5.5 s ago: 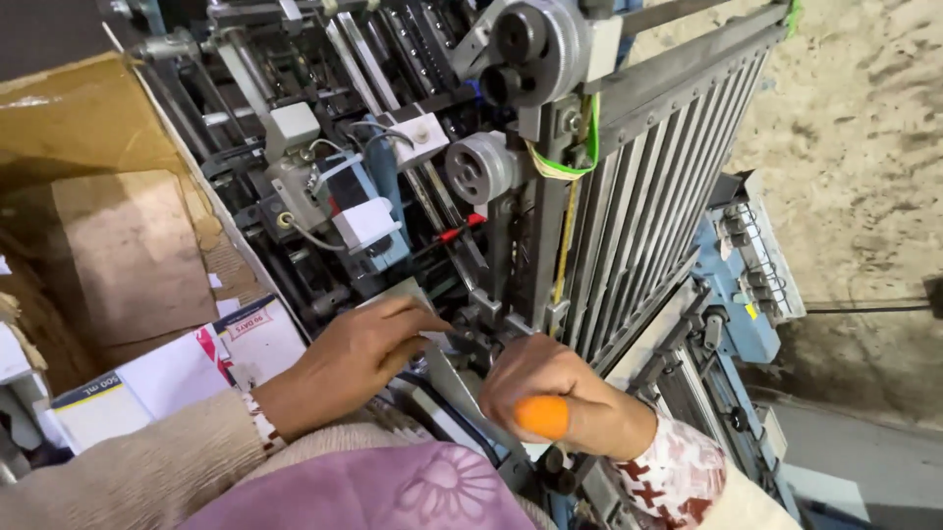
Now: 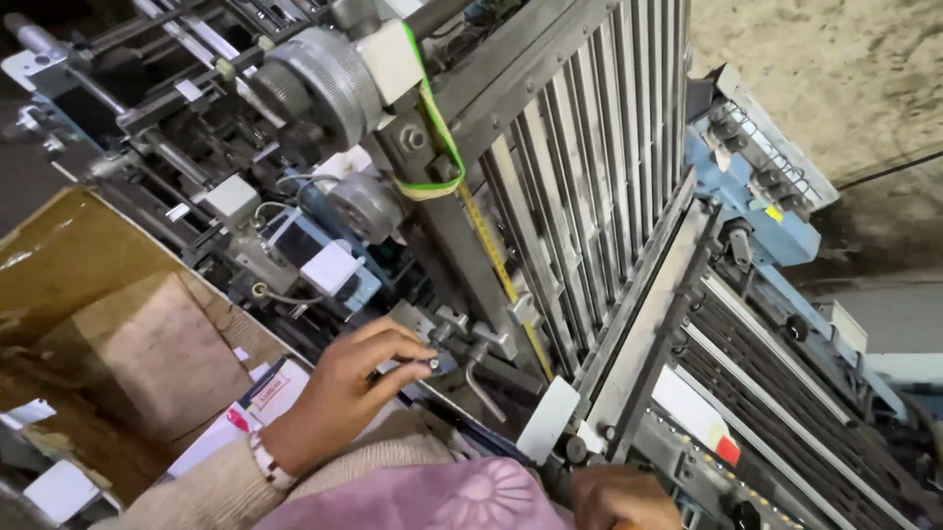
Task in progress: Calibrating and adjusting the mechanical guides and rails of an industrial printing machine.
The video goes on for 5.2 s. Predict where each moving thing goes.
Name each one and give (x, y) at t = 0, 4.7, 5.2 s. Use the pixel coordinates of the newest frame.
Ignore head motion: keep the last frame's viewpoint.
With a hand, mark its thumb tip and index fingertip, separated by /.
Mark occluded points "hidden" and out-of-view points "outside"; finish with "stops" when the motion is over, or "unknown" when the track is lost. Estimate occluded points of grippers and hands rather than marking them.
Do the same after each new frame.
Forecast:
left hand: (428, 369)/(435, 359) (458, 321)/(444, 371) (473, 344)/(469, 382)

